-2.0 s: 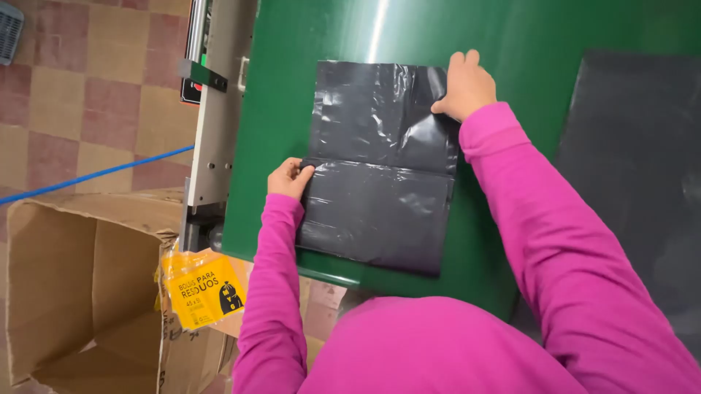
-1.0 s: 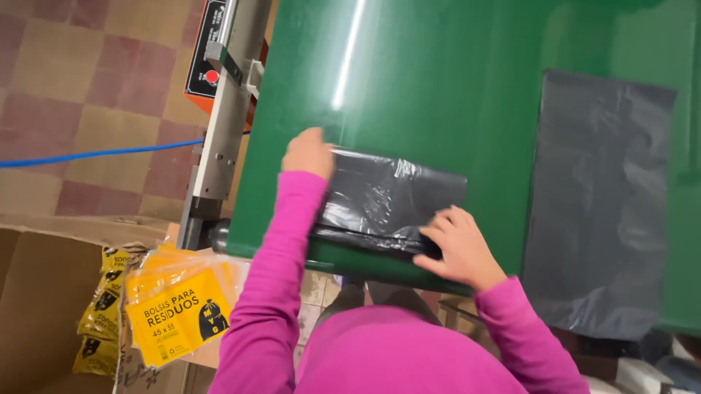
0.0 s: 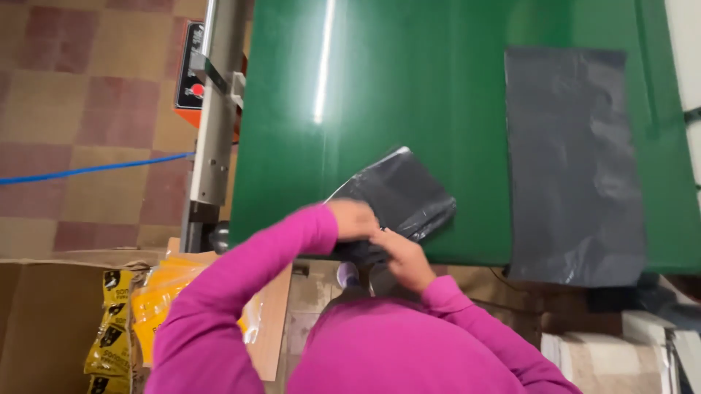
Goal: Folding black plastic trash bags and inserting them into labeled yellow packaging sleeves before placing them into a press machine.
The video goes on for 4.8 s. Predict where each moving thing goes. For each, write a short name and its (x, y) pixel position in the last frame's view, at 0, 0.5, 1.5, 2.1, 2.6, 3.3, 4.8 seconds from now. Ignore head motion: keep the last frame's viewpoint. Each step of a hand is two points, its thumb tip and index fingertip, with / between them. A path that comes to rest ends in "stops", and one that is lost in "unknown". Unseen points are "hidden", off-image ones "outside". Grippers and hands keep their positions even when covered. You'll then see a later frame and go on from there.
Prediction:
black plastic trash bag: (574, 166) (574, 166) (559, 156) (571, 139) (587, 178) (615, 180) outside
yellow labeled packaging sleeve: (181, 306) (181, 306) (181, 306) (181, 306) (181, 306) (181, 306) (185, 350)
left hand: (374, 231)/(373, 231) (371, 185)/(356, 170) (497, 161)/(484, 166) (485, 149)/(473, 153) (466, 150)/(463, 150) (504, 229)/(503, 207) (242, 314)/(237, 314)
right hand: (390, 254)/(377, 236) (477, 277)/(467, 268) (622, 180)/(634, 163) (585, 99)/(594, 84) (614, 226)/(607, 204) (576, 218)/(594, 188) unknown

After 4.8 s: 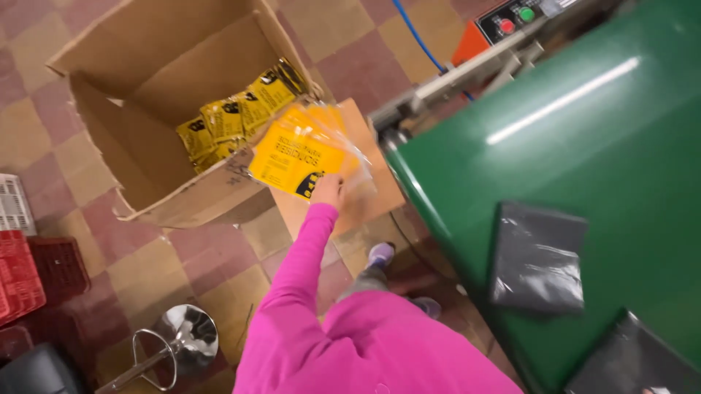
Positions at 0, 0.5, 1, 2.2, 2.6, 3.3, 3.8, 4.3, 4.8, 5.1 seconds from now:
black plastic trash bag: (539, 258) (539, 258) (539, 258) (539, 258) (539, 258) (539, 258) (551, 246) (541, 265) (545, 273) (533, 306)
black plastic trash bag: (633, 361) (633, 361) (633, 361) outside outside outside hidden hidden hidden hidden
yellow labeled packaging sleeve: (298, 164) (303, 169) (338, 147) outside (691, 320) (645, 367) (680, 365) (665, 368) stops
yellow labeled packaging sleeve: hidden hidden hidden (321, 163) (321, 163) (321, 163) (321, 163) (312, 160) (300, 171) (408, 140)
left hand: (351, 189)/(348, 184) (347, 184)/(336, 177) (377, 160)/(378, 160) (671, 374)/(677, 371) (618, 323)/(619, 306) (601, 362)/(599, 353) (579, 224)/(570, 196) (373, 172)/(367, 170) (325, 165)/(325, 166) (453, 175)/(453, 172)

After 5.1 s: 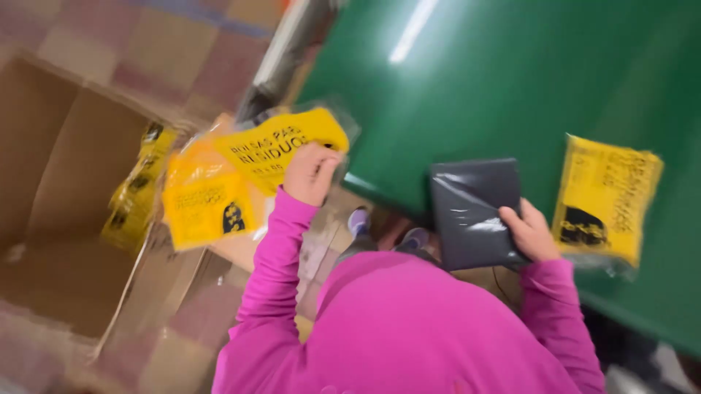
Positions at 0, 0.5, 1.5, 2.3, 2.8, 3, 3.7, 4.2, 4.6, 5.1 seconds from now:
black plastic trash bag: (479, 213) (502, 236) (508, 238) (456, 217) (446, 210) (452, 237) hidden hidden hidden hidden
yellow labeled packaging sleeve: (285, 146) (447, 112) (459, 113) (489, 115) (462, 123) (461, 178) (618, 198) (607, 201) (620, 209) (571, 346)
left hand: (333, 161)/(332, 158) (473, 172)/(466, 158) (462, 175)/(465, 168) (481, 182)/(486, 172) (415, 167)/(412, 161) (411, 210)/(411, 205) (610, 226)/(614, 212) (626, 245)/(653, 199) (613, 250)/(651, 205) outside
right hand: (505, 208)/(503, 198) (538, 240)/(531, 223) (545, 245)/(545, 224) (480, 202)/(490, 196) (503, 184)/(497, 191) (509, 232)/(507, 239) (644, 260)/(639, 261) (626, 261)/(625, 257) (640, 268)/(640, 265) outside

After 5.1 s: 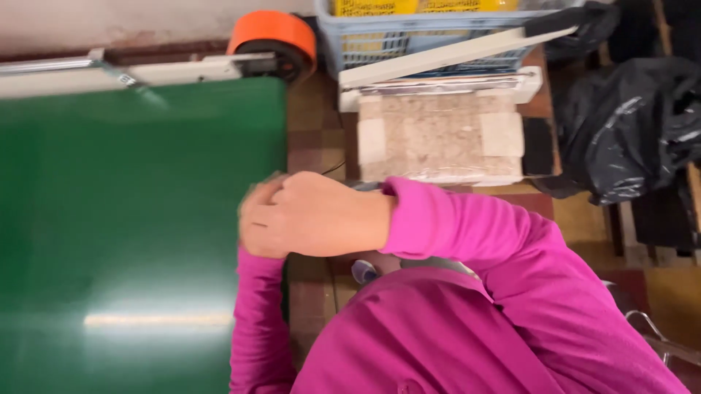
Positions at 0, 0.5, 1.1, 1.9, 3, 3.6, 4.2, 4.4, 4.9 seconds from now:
yellow labeled packaging sleeve: hidden (398, 147) (406, 144) (405, 136) (406, 120) (410, 120) (396, 122) (400, 118) (400, 116)
yellow labeled packaging sleeve: (328, 198) (438, 154) (479, 128) (481, 121) (484, 110) (474, 114) stops
white heat sealer press arm with black handle: (460, 53) (460, 53) (460, 53) (460, 53) (468, 30) (444, 61) (414, 79) (414, 78) (420, 75)
left hand: (299, 210)/(273, 179) (415, 136)/(413, 135) (388, 98)/(381, 108) (380, 88)/(373, 91) (478, 115)/(461, 85) (465, 101)/(432, 78) (435, 98)/(406, 92) (431, 100)/(396, 88) (435, 112)/(388, 101)
right hand: (280, 229)/(277, 223) (472, 131)/(467, 135) (509, 100)/(507, 98) (513, 90)/(512, 87) (488, 32)/(489, 22) (475, 50)/(479, 49) (461, 70)/(456, 64) (458, 68)/(456, 62) (460, 63)/(459, 58)

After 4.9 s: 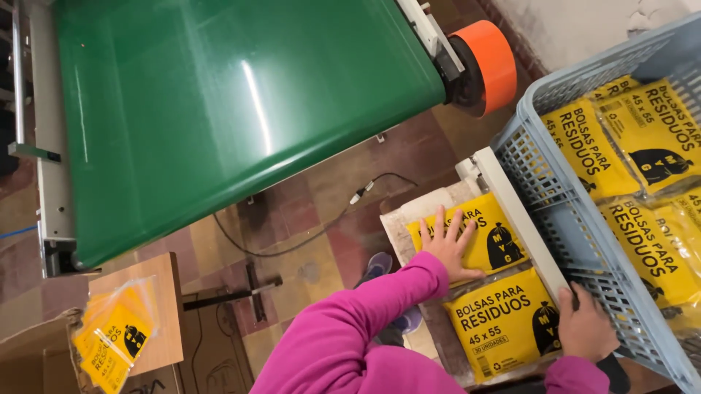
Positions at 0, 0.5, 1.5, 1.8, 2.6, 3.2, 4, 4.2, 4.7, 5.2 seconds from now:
yellow labeled packaging sleeve: (468, 241) (477, 244) (475, 247) (474, 246) (476, 245) (465, 254) (422, 237) (422, 238) (616, 154) hidden
yellow labeled packaging sleeve: (504, 323) (504, 323) (504, 323) (504, 323) (504, 323) (504, 330) (458, 292) (440, 274) (592, 209) hidden
white heat sealer press arm with black handle: (533, 246) (542, 253) (544, 253) (543, 252) (547, 251) (557, 260) stops
left hand: (483, 278)/(472, 221) (488, 285)/(474, 226) (484, 283)/(472, 227) (484, 283)/(472, 227) (484, 281)/(472, 225) (468, 243)/(459, 205) (436, 232)/(440, 223) (432, 248)/(437, 221) (404, 231)/(401, 189) (272, 279)/(266, 258)
right hand: (567, 289)/(577, 285) (567, 295)/(583, 289) (569, 298)/(585, 293) (570, 297)/(585, 292) (569, 296)/(582, 292) (549, 352)/(556, 348) (478, 297)/(487, 298) (453, 274)/(502, 272) (623, 232)/(670, 226) unknown

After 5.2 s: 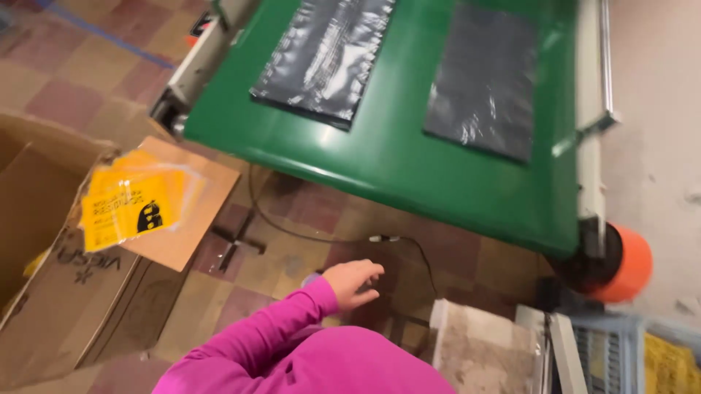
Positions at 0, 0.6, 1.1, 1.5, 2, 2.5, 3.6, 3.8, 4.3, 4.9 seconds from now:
black plastic trash bag: (325, 55) (277, 68) (294, 48) (323, 32) (333, 37) (317, 57) (297, 58) (300, 61) (299, 72) (315, 91)
left hand: (375, 294)/(381, 272) (250, 148)/(251, 135) (241, 111)/(247, 105) (278, 59)/(278, 58) (278, 71)/(279, 70) (275, 66)/(274, 61) (316, 85)/(319, 64) (303, 106)/(299, 76) (274, 138)/(276, 137) (299, 91)/(289, 83)

